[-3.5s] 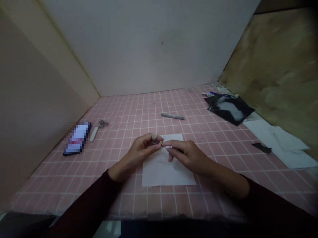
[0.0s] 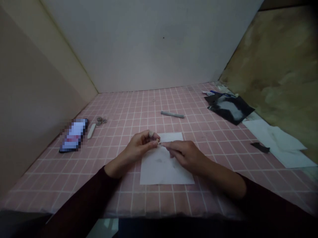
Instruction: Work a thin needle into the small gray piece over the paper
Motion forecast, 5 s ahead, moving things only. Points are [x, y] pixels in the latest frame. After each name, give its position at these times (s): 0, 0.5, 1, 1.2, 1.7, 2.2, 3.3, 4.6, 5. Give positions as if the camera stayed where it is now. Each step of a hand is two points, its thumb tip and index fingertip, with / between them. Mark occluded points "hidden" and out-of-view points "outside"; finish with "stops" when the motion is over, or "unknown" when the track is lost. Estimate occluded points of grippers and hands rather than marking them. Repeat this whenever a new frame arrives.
small gray ring-shaped piece: [157, 140] [157, 139] [156, 139] [157, 140] [150, 132] [150, 133] [157, 141] [157, 138] [156, 138]
thin needle tool with red handle: [168, 147] [168, 147] [168, 146] [168, 146] [170, 139] [170, 138] [169, 146] [166, 146] [167, 146]
left hand: [159, 143]/[159, 140] [158, 142]/[158, 138] [158, 141]/[158, 138] [159, 144]/[159, 138] [150, 133]/[150, 130] [151, 134]/[152, 131] [159, 145]/[159, 139] [158, 142]/[158, 141] [157, 141]/[157, 138]
right hand: [170, 149]/[159, 147] [170, 149]/[160, 146] [171, 149]/[159, 146] [168, 146]/[159, 145] [170, 139]/[163, 139] [170, 139]/[162, 140] [168, 145]/[160, 148] [170, 151]/[159, 147] [168, 150]/[159, 148]

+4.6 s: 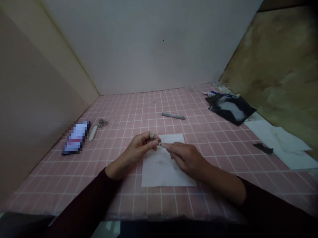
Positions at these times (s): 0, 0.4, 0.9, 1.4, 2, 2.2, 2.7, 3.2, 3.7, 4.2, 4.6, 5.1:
small gray ring-shaped piece: [158, 140] [157, 140] [157, 140] [158, 140] [157, 142] [156, 141] [158, 143] stops
left hand: [159, 143]/[159, 142] [158, 143]/[158, 140] [158, 143]/[158, 141] [158, 143]/[159, 141] [159, 144]/[159, 141] [158, 142]/[160, 139] [160, 147]/[160, 141] stops
right hand: [171, 152]/[160, 149] [169, 152]/[160, 150] [170, 153]/[160, 150] [171, 153]/[159, 149] [170, 150]/[160, 148] [169, 146]/[160, 146] [169, 150]/[160, 150] [169, 152]/[166, 157] [167, 155]/[168, 163] [167, 155]/[167, 163] [167, 155]/[166, 162] [168, 155]/[163, 158]

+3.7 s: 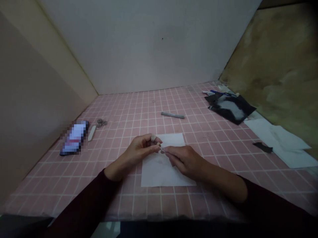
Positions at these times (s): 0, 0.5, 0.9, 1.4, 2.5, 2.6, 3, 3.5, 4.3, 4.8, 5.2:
right hand: [167, 155]/[168, 162] [167, 155]/[166, 162] [166, 154]/[165, 161] [168, 155]/[162, 158] [167, 151]/[164, 158] [166, 149]/[163, 156] [166, 151]/[163, 158] [166, 153]/[164, 160] [166, 148]/[162, 156] [167, 149]/[163, 158] [168, 155]/[160, 156]

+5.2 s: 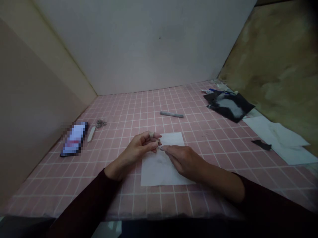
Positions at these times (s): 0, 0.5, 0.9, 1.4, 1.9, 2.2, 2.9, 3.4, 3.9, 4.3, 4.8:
right hand: [168, 155]/[159, 156] [166, 148]/[162, 156] [165, 156]/[162, 160] [165, 154]/[162, 160] [165, 152]/[162, 158] [166, 151]/[162, 157] [166, 149]/[162, 155] [166, 149]/[163, 156] [166, 152]/[163, 159] stops

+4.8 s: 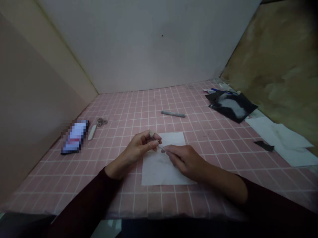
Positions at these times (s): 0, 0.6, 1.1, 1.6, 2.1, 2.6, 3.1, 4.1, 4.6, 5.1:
right hand: [167, 153]/[162, 158] [171, 154]/[165, 156] [168, 149]/[163, 155] [168, 147]/[163, 153] [169, 147]/[163, 153] [168, 148]/[165, 155] [169, 153]/[165, 158] [168, 150]/[163, 158] [167, 146]/[162, 153] [168, 147]/[164, 155]

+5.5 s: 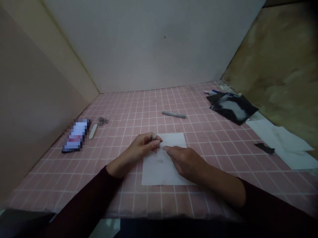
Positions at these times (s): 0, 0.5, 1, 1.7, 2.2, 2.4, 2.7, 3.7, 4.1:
right hand: [170, 156]/[163, 157] [167, 152]/[161, 156] [167, 149]/[161, 155] [167, 155]/[163, 160] [167, 150]/[163, 156] [168, 155]/[164, 159] [167, 148]/[163, 155] [168, 153]/[165, 159] [168, 155]/[165, 160]

